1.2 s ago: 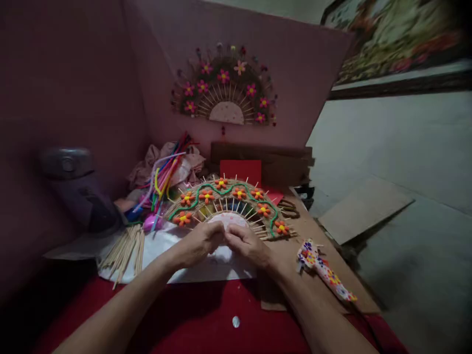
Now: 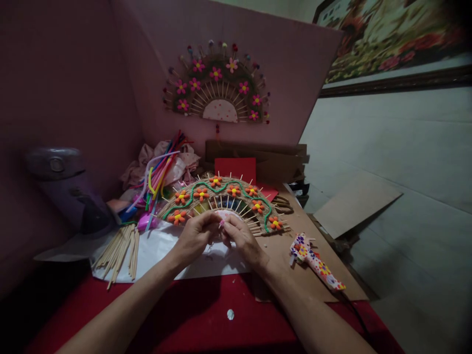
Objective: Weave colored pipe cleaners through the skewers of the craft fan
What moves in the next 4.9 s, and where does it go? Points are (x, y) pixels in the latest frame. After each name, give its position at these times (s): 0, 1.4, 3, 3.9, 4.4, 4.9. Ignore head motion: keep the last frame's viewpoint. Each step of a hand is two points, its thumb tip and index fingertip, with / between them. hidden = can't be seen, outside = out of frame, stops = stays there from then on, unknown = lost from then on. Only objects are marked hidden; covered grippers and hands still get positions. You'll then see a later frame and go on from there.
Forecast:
flower-patterned hot glue gun: (313, 260) (313, 260) (264, 265) (262, 257) stops
small pink bead on thread: (221, 225) (223, 223) (232, 239) stops
left hand: (222, 224)/(223, 227) (225, 222)/(225, 222) (233, 236)/(234, 240) stops
right hand: (224, 222)/(226, 233) (234, 216)/(229, 214) (250, 274)/(253, 296) (247, 266)/(254, 288) (246, 266)/(252, 286) (247, 266)/(252, 284)

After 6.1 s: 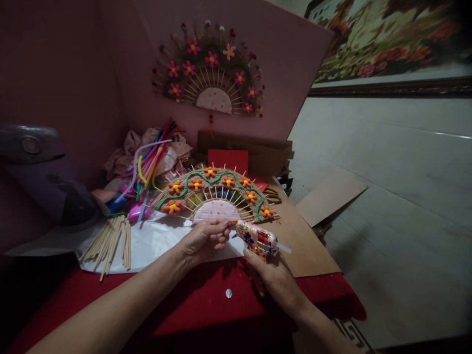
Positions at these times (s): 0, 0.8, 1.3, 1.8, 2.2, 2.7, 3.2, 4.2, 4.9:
flower-patterned hot glue gun: (258, 242) (258, 241) (281, 231) (284, 239) (284, 239) (285, 239) (290, 242) stops
small pink bead on thread: (229, 223) (231, 224) hidden hidden hidden (234, 241) (234, 228) (214, 210) (210, 234)
left hand: (231, 223)/(233, 226) (232, 225)/(230, 227) (233, 222)/(227, 228) (233, 245)/(235, 248) (232, 244)/(232, 253) (232, 237)/(230, 244) (235, 225)/(228, 232) (218, 207)/(212, 213) (222, 213)/(215, 221)
right hand: (244, 249)/(246, 262) (246, 246)/(242, 252) (268, 239)/(271, 251) (283, 243)/(286, 235) (285, 244)/(287, 235) (292, 243)/(291, 231) (250, 233)/(242, 234) (246, 232)/(240, 234) (240, 256)/(235, 257)

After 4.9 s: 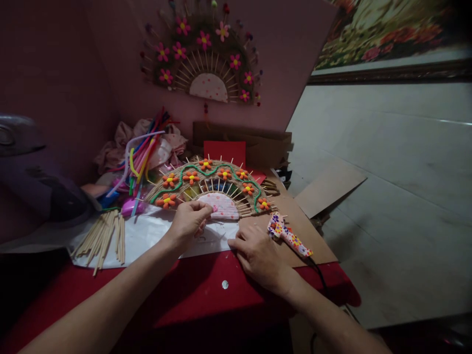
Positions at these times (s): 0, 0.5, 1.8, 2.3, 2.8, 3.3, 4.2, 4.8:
left hand: (216, 206)/(209, 214) (217, 209)/(211, 217) (114, 203)/(109, 203) (117, 210)/(110, 210) (119, 208)/(110, 208) (120, 210)/(110, 211) (119, 211)/(110, 211) (120, 210)/(114, 210)
right hand: (236, 249)/(231, 249) (246, 239)/(240, 236) (155, 200)/(143, 196) (140, 203)/(130, 201) (137, 201)/(132, 202) (136, 200)/(128, 187) (133, 198)/(132, 200) (136, 191)/(126, 176)

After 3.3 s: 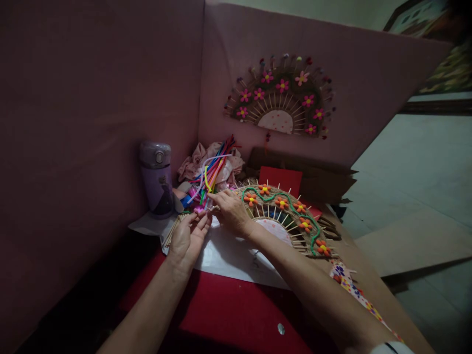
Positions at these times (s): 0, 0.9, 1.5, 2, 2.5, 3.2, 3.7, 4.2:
left hand: (199, 214)/(196, 214) (199, 215)/(197, 214) (201, 214)/(200, 215) (201, 213)/(198, 213) (201, 212)/(201, 216) (203, 214)/(204, 215) (210, 213)/(210, 212) unknown
right hand: (211, 209)/(207, 197) (209, 207)/(206, 207) (218, 204)/(214, 190) (214, 217)/(208, 197) stops

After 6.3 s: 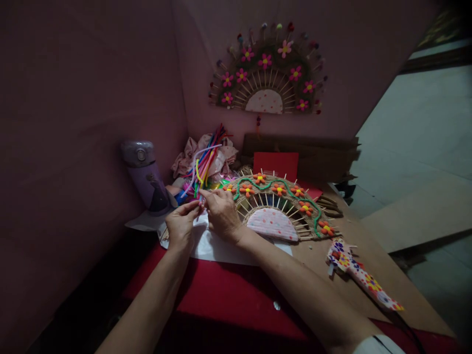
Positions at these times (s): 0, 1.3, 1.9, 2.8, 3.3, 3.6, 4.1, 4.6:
right hand: (207, 209)/(199, 190) (207, 211)/(200, 191) (205, 213)/(199, 191) (198, 216)/(200, 190) (208, 210)/(202, 189) stops

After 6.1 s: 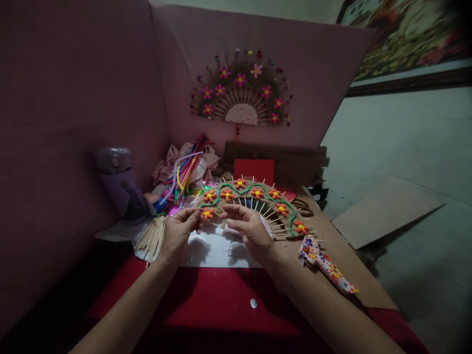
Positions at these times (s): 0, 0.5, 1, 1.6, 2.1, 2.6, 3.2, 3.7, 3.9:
left hand: (204, 211)/(203, 211) (240, 209)/(242, 206) (234, 214)/(237, 213) stops
right hand: (226, 220)/(223, 208) (247, 224)/(243, 208) (242, 229)/(236, 213) (242, 231)/(234, 216) (241, 232)/(233, 220) (242, 230)/(232, 219) (242, 230)/(234, 217) stops

